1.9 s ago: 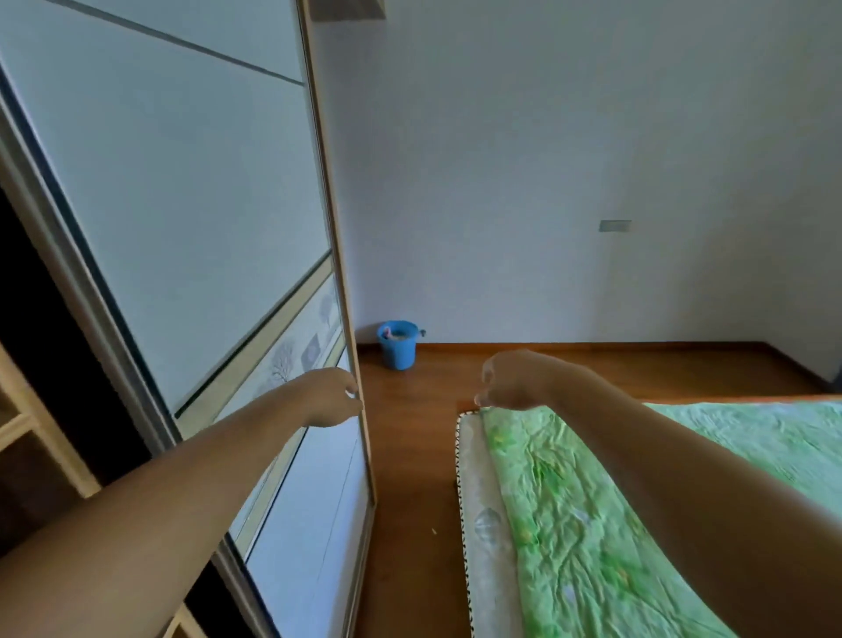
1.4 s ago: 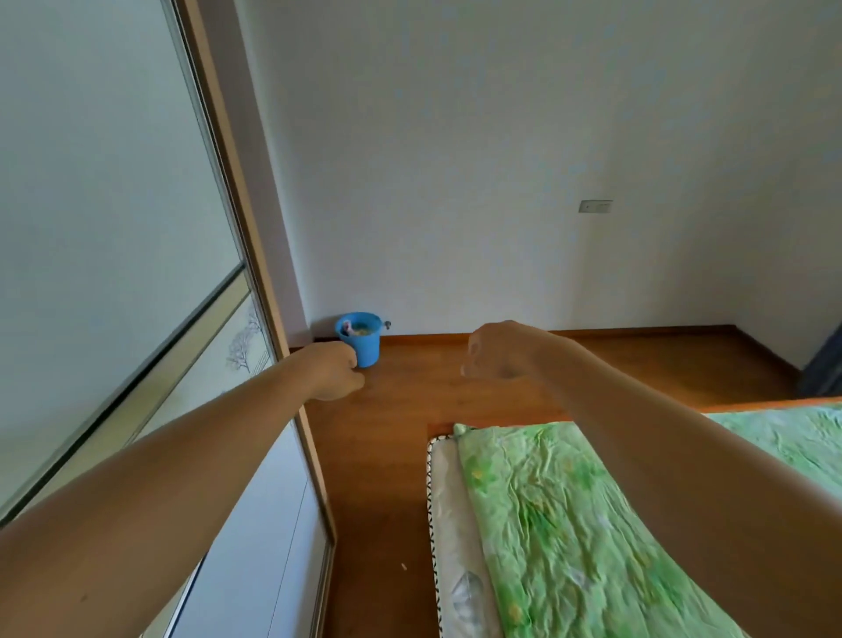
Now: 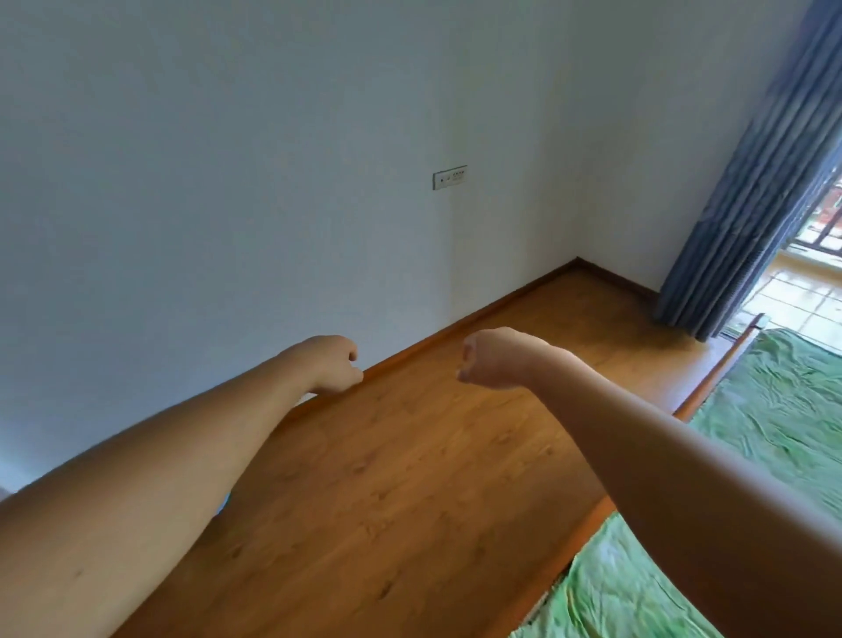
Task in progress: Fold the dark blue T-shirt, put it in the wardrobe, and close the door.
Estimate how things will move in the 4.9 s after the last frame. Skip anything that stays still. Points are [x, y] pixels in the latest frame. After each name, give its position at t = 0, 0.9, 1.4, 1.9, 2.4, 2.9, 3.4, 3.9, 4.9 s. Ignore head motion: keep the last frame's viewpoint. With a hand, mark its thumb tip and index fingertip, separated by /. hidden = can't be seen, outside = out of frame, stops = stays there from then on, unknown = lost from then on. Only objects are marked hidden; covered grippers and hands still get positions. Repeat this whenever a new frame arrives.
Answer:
left hand: [357, 368]/[355, 351] [478, 261]/[486, 256] [629, 209]/[635, 207] [708, 169]/[712, 172] [803, 166]/[806, 169] outside outside outside outside
right hand: [459, 372]/[466, 358] [532, 277]/[546, 278] [682, 225]/[693, 231] [749, 182]/[761, 190] [841, 181]/outside outside outside outside outside

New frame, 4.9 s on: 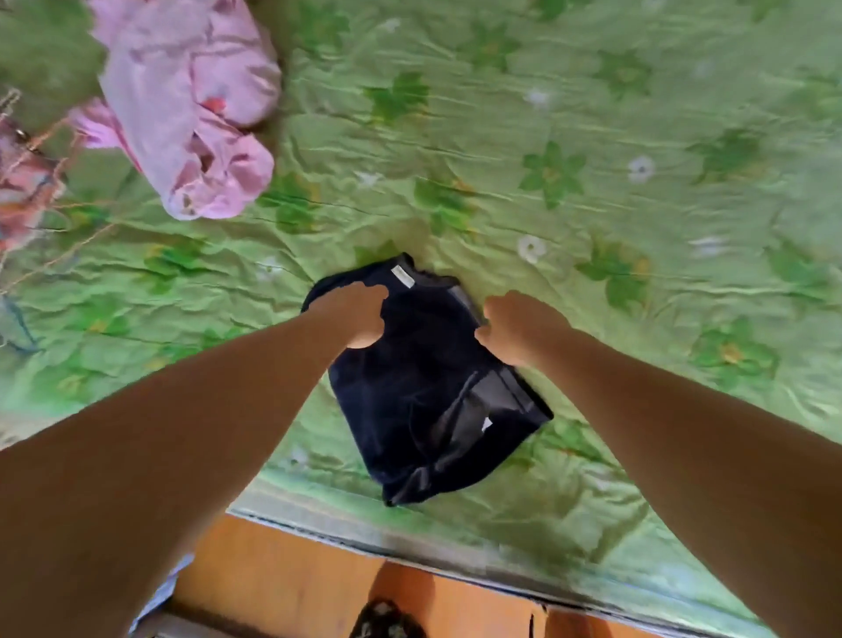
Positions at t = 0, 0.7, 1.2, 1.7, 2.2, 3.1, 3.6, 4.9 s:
dark blue T-shirt: [424, 379] [415, 358] [580, 211] hidden hidden hidden [673, 256] [570, 329]
left hand: [370, 319]/[382, 296] [351, 259]/[355, 240] outside unknown
right hand: [481, 325]/[493, 321] [485, 314]/[495, 307] outside unknown

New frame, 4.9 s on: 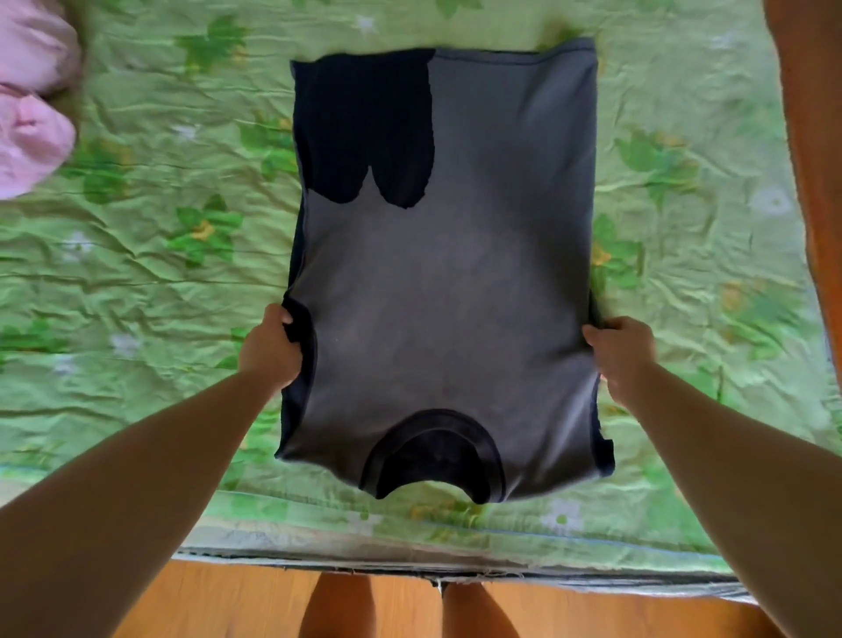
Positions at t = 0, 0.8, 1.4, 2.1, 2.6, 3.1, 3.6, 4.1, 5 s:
dark blue T-shirt: [445, 270] [445, 290] [446, 251] [446, 269] [446, 269] [446, 269] [446, 255] [440, 207] [449, 213]
left hand: [291, 346]/[286, 323] [327, 195]/[316, 155] [312, 94]/[319, 84] [402, 135]/[394, 96] [401, 211]/[394, 174] [390, 434]/[389, 385] [331, 456]/[340, 444] [320, 171]/[314, 169] [330, 333]/[350, 309]
right hand: [581, 329]/[585, 335] [567, 198]/[586, 187] [566, 95]/[562, 79] [480, 128]/[499, 91] [463, 214]/[478, 175] [468, 418]/[476, 372] [529, 469]/[520, 449] [541, 177]/[556, 171] [565, 339]/[549, 319]

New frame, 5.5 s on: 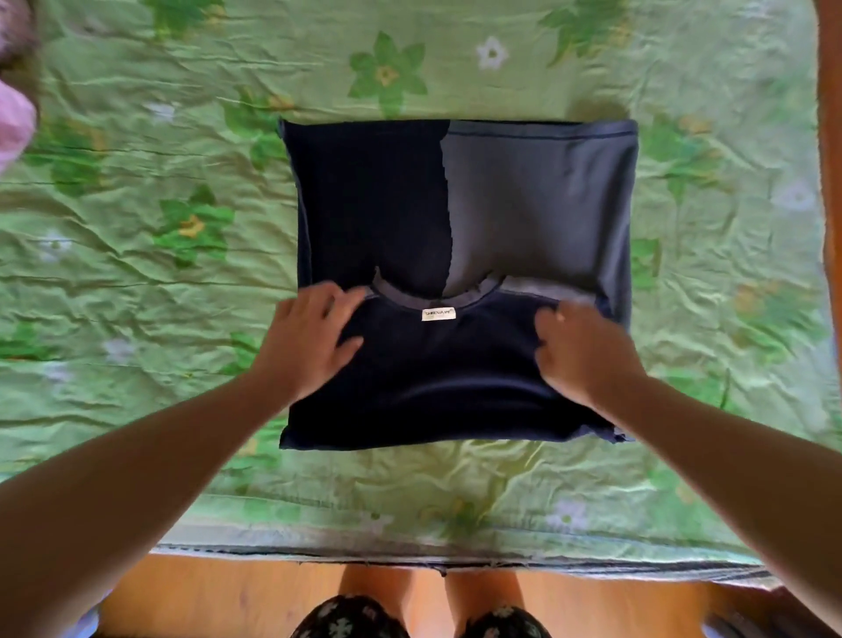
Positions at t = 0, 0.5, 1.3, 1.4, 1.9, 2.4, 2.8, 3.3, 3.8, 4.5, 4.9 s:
dark blue T-shirt: [457, 289] [460, 285] [461, 236] [461, 236] [460, 238] [465, 280] [465, 280] [449, 304] [482, 292] [539, 268] [550, 267]
left hand: [358, 341]/[355, 294] [348, 267]/[342, 270] [397, 282]/[388, 236] [402, 281]/[392, 232] [328, 362]/[342, 333] [397, 266]/[385, 218] [360, 286]/[339, 241] [327, 324]/[292, 295] [398, 338]/[386, 314] [630, 363]/[602, 325] [660, 359]/[617, 327]
right hand: [548, 346]/[543, 327] [587, 267]/[570, 259] [516, 296]/[526, 251] [513, 292]/[526, 246] [584, 345]/[562, 323] [490, 269]/[499, 217] [504, 253]/[522, 203] [338, 234]/[293, 209] [391, 188]/[366, 184] [642, 211]/[608, 195] [640, 214]/[608, 195]

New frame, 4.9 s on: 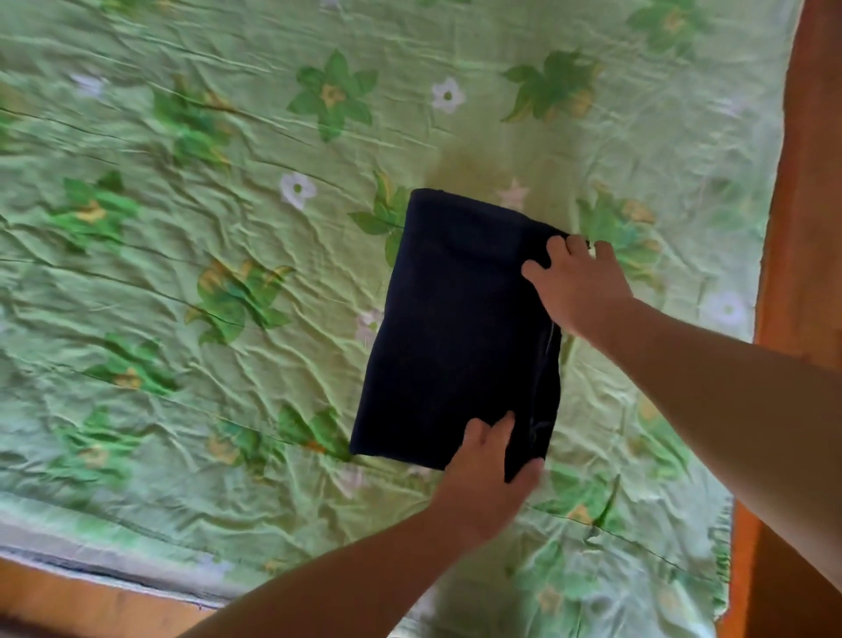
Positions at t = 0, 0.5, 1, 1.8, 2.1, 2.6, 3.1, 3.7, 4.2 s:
dark blue T-shirt: [460, 329] [465, 342] [428, 299] [408, 323] [408, 323] [410, 328] [417, 360] hidden hidden
left hand: [537, 457]/[511, 408] [436, 447]/[421, 427] [307, 309]/[304, 265] [381, 320]/[374, 267] [350, 355]/[340, 304] [323, 328]/[326, 288] [262, 326]/[286, 238] unknown
right hand: [562, 293]/[536, 265] [482, 260]/[499, 244] [545, 229]/[554, 228] [402, 313]/[420, 259] [455, 316]/[477, 270] [492, 342]/[484, 285] [578, 367]/[561, 300] unknown

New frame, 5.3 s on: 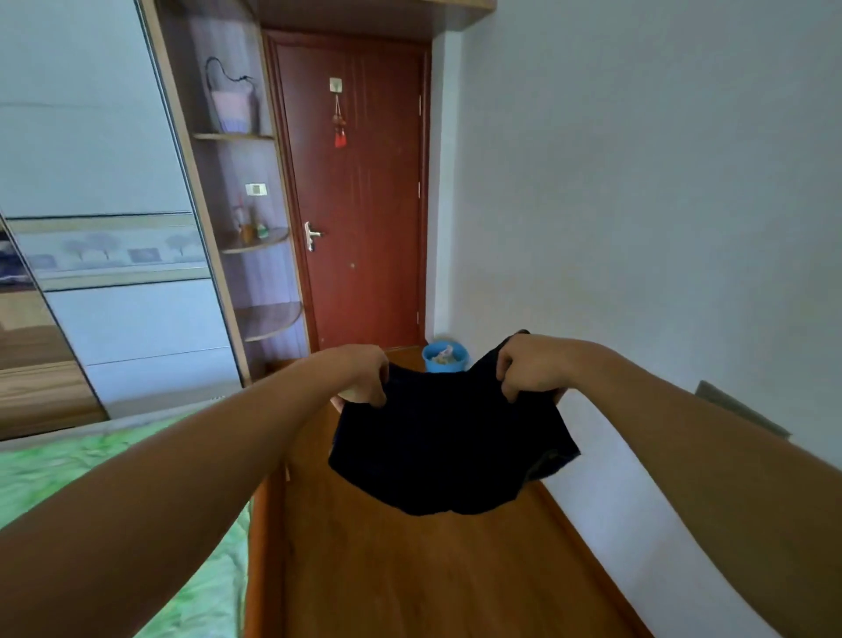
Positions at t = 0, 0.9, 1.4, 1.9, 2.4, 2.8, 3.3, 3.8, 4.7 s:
dark blue T-shirt: [450, 437] [339, 277] [262, 249] [222, 242] [166, 241] [68, 244] outside outside outside
left hand: [382, 400]/[386, 385] [300, 270]/[294, 270] [229, 242]/[223, 243] [192, 238]/[186, 238] [136, 235]/[129, 238] [30, 236]/[22, 240] outside outside outside
right hand: [508, 397]/[502, 385] [360, 253]/[353, 252] [276, 230]/[269, 229] [232, 224]/[224, 225] [171, 221]/[162, 224] [74, 225]/[63, 225] [4, 216]/outside outside outside

